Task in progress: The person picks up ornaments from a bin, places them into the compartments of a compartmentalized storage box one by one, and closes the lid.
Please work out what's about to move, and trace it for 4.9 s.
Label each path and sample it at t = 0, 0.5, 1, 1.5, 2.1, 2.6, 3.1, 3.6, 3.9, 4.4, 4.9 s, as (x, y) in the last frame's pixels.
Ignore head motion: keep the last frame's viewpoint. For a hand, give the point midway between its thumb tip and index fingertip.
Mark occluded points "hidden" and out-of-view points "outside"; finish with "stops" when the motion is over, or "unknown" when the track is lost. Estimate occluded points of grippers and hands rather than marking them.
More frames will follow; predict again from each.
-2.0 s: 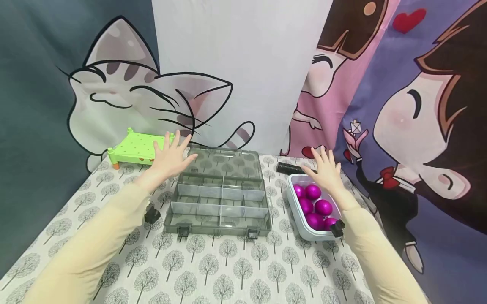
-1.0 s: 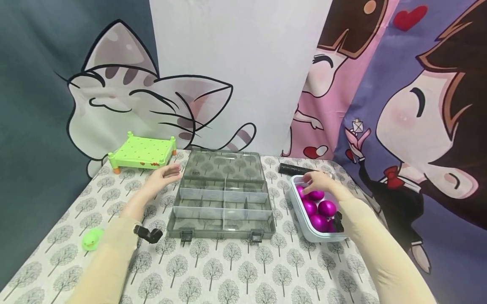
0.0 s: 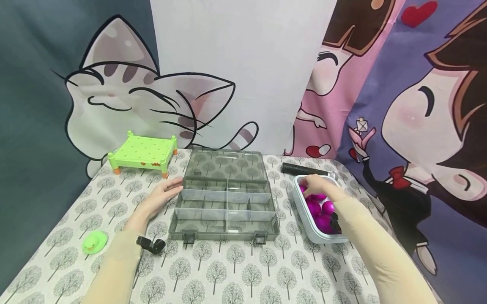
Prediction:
magenta ball ornament: (304, 190) (306, 181) (278, 159) (226, 160) (207, 177) (206, 181) (206, 184) (201, 186) stops
right hand: (302, 194) (307, 181) (278, 158) (226, 159) (206, 175) (205, 181) (204, 182) (220, 162) (251, 152) (297, 166) (314, 180)

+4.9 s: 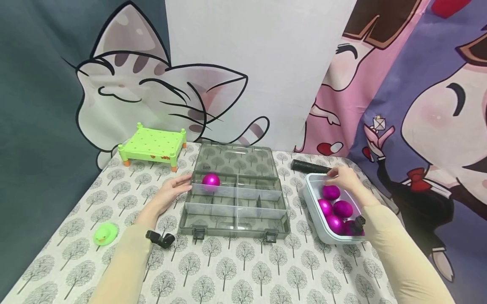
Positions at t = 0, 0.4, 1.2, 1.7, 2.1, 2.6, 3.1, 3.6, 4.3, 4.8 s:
magenta ball ornament: (330, 192) (330, 192) (330, 191) (331, 188) (326, 169) (292, 156) (268, 164) (260, 176) (257, 180) (257, 181)
right hand: (326, 180) (330, 186) (331, 196) (332, 189) (325, 168) (292, 156) (266, 164) (258, 178) stops

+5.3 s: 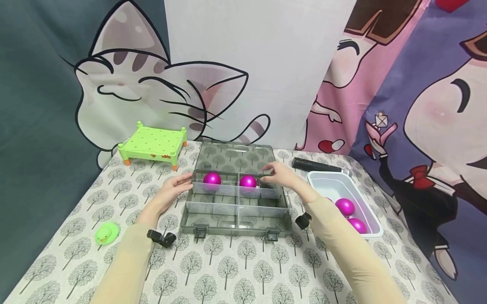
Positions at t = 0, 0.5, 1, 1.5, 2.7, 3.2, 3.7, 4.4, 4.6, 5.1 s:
magenta ball ornament: (327, 205) (327, 205) (327, 205) (327, 205) (327, 198) (328, 180) (312, 156) (257, 154) (242, 156) (218, 171)
right hand: (262, 175) (298, 162) (320, 187) (322, 203) (324, 200) (326, 181) (311, 155) (255, 154) (239, 157) (214, 173)

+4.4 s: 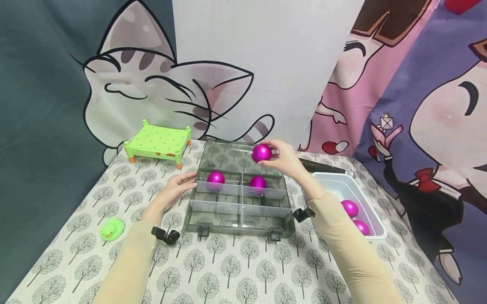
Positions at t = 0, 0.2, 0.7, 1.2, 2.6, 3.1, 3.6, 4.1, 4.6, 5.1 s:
magenta ball ornament: (262, 154) (247, 156) (222, 170) (213, 187) (203, 195) stops
right hand: (259, 154) (243, 156) (218, 172) (208, 187) (212, 187) (266, 166) (315, 173) (337, 189) (344, 201) (345, 207)

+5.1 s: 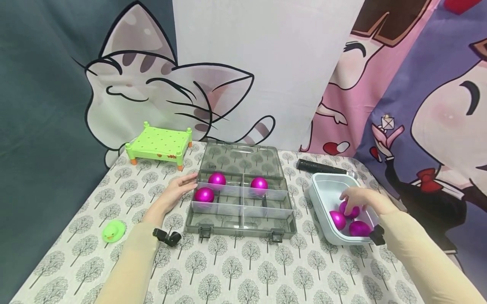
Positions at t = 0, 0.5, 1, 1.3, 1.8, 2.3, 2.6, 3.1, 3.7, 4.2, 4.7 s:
magenta ball ornament: (349, 209) (349, 210) (350, 208) (345, 194) (338, 173) (314, 154) (290, 152) (259, 158) (238, 177) (232, 191) (232, 193)

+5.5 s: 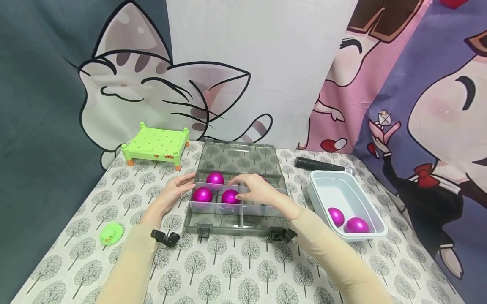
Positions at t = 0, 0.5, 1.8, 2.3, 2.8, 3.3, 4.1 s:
magenta ball ornament: (336, 217) (336, 217) (336, 217) (336, 217) (336, 217) (337, 217) (332, 197)
right hand: (231, 191) (266, 175) (324, 197) (328, 207) (331, 217) (332, 217) (328, 198)

